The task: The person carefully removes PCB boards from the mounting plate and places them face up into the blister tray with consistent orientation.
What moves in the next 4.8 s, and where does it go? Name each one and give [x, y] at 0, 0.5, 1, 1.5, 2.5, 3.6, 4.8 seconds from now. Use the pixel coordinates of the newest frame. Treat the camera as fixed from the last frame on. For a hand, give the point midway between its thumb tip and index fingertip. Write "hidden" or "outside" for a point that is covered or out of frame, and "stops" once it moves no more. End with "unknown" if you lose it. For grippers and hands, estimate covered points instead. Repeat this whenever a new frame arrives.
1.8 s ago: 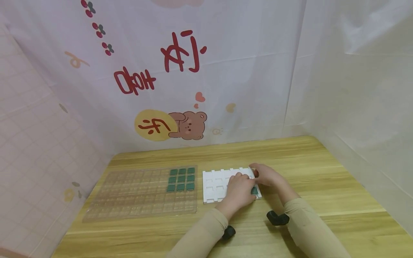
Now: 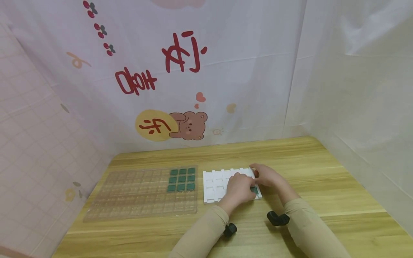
small green PCB board: [254, 190] [253, 189] [246, 184] [236, 185] [193, 185] [170, 192] [171, 194]
left hand: [254, 194] [254, 192] [248, 187] [237, 186] [195, 186] [171, 194] [171, 197]

